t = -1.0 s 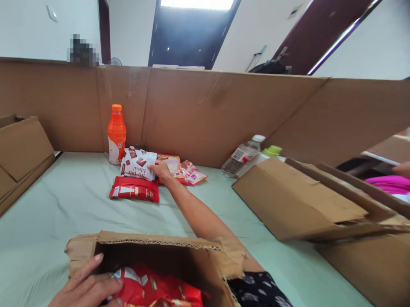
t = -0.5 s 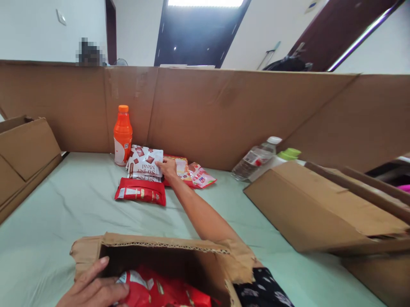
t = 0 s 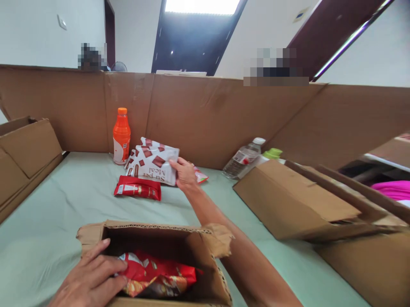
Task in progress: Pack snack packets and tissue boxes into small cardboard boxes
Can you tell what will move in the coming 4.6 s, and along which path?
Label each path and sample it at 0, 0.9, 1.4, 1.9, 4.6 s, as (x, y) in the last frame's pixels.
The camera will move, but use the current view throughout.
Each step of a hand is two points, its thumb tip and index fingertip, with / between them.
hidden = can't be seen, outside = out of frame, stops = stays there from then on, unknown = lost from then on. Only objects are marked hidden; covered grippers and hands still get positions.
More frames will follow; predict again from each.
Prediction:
small cardboard box: (157, 263) (148, 277) (163, 281) (161, 282) (160, 284)
white Super Meal packet: (156, 162) (216, 248) (235, 269) hidden (147, 248)
white Super Meal packet: (131, 164) (131, 164) (131, 164) (131, 164) (289, 237)
left hand: (110, 274)/(127, 281) (97, 297)/(120, 271) outside/(131, 292) outside/(126, 300) outside/(132, 284)
right hand: (167, 158)/(166, 158) (213, 226)/(208, 206) (222, 259)/(220, 251) unknown

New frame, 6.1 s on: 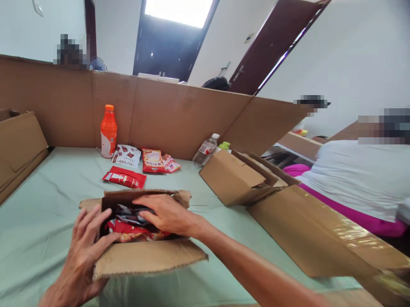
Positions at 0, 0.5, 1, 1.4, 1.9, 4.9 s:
small cardboard box: (146, 236) (144, 221) (152, 221) (149, 223) (146, 224) (292, 233)
white Super Meal packet: (130, 210) (148, 210) (148, 210) (148, 210) hidden hidden
left hand: (113, 262)/(120, 238) (103, 244)/(87, 215) (114, 240)/(111, 207) (115, 222)/(106, 195) (111, 231)/(121, 210) unknown
right hand: (140, 212)/(130, 206) (165, 183)/(157, 181) (190, 201)/(182, 187) (184, 199)/(182, 175) (166, 254)/(152, 216) (164, 241)/(158, 235)

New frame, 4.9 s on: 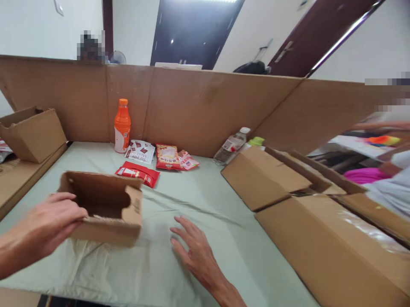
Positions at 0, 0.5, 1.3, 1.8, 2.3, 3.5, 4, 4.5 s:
small cardboard box: hidden (136, 206) (148, 212) (147, 218) (142, 228) (158, 230) (160, 231) (161, 231)
red snack packet: (139, 174) (134, 169) (195, 213) (241, 161) (133, 210) (156, 239) stops
right hand: (176, 238)/(169, 231) (146, 180)/(141, 171) (184, 205)/(183, 202) (225, 171)/(230, 169) (157, 211)/(153, 215) (186, 154)/(182, 155) (166, 150)/(169, 149) unknown

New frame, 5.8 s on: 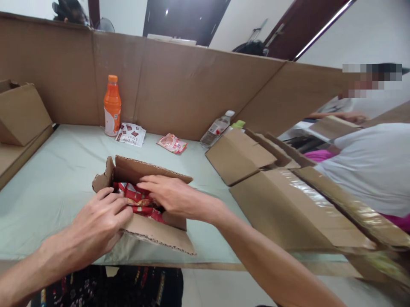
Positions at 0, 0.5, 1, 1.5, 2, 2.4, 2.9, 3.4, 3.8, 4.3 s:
small cardboard box: (146, 203) (146, 197) (150, 203) (139, 200) (176, 186) (217, 164) (224, 159) (216, 157) stops
small cardboard box: (24, 113) (24, 113) (24, 113) (24, 113) (24, 113) (24, 113) (24, 113) (24, 113) (24, 113) (54, 136)
red snack packet: (135, 194) (146, 195) hidden hidden hidden hidden hidden hidden hidden hidden
pink snack packet: (172, 143) (172, 143) (172, 143) (172, 143) (172, 143) (172, 143) (172, 143) (157, 146) (146, 147) (144, 144)
left hand: (116, 219)/(128, 218) (105, 201)/(115, 195) (111, 196)/(110, 175) (103, 210)/(116, 195) (149, 179)/(159, 174) (207, 155)/(207, 145) (176, 198)/(182, 190) (113, 222)/(127, 208) (25, 128)/(9, 111) (29, 137)/(29, 139)
right hand: (153, 193)/(135, 192) (174, 174)/(166, 176) (193, 186)/(172, 187) (162, 227)/(158, 198) (199, 203)/(197, 182) (222, 168)/(231, 160) (217, 165)/(229, 155) unknown

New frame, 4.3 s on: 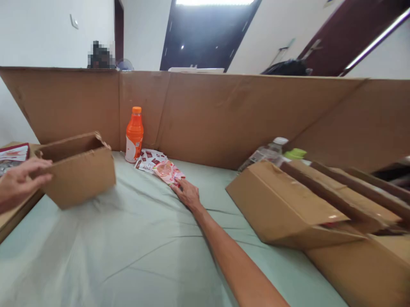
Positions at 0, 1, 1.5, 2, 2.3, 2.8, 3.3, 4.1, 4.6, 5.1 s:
small cardboard box: (77, 171) (149, 238) (152, 237) (147, 233) (162, 260) (167, 277) (171, 292) (171, 275) (175, 277) (180, 282)
white Super Meal packet: (149, 160) (149, 160) (160, 162) (222, 232) (236, 239) (214, 233) hidden hidden hidden hidden
white Super Meal packet: hidden hidden hidden hidden hidden hidden (267, 292) (267, 292) (218, 229) hidden
pink snack packet: (169, 173) (186, 197) stops
left hand: (54, 173)/(54, 172) (109, 196)/(108, 191) (114, 205)/(114, 204) (111, 197)/(111, 196) (102, 228)/(120, 216) outside/(104, 255) outside (134, 298)/outside (133, 291)/outside (108, 303)/outside
right hand: (173, 186)/(174, 180) (172, 157)/(172, 157) (166, 156)/(166, 159) (253, 221)/(246, 212) (224, 271)/(204, 238) (213, 228)/(214, 216) unknown

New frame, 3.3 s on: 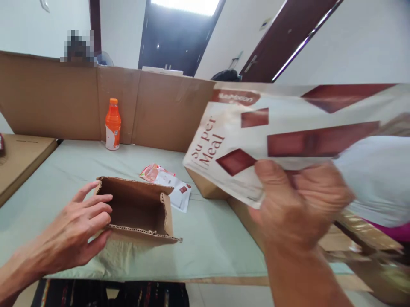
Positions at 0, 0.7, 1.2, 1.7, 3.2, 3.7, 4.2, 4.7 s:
small cardboard box: (136, 211) (139, 210) (141, 209) (143, 211) (143, 207) (149, 219) (144, 210) (138, 205)
white Super Meal packet: (282, 136) hidden hidden hidden (139, 219) hidden hidden hidden
white Super Meal packet: (177, 191) (177, 191) (174, 188) (284, 127) (142, 206) stops
pink snack packet: (154, 174) (154, 174) (154, 174) (154, 174) (162, 171) (142, 188) (130, 205) (140, 201)
left hand: (109, 223)/(107, 232) (114, 224)/(115, 230) (113, 220)/(112, 233) (96, 228)/(112, 240) (111, 217)/(111, 232) (115, 218)/(112, 227) (114, 217)/(114, 225) (102, 219)/(106, 191)
right hand: (246, 164)/(252, 168) (136, 221)/(127, 228) (173, 184)/(174, 173) (183, 198)/(183, 198) (168, 154)/(172, 165) (160, 178)/(162, 191) (144, 207)/(144, 215) (182, 220)/(168, 203)

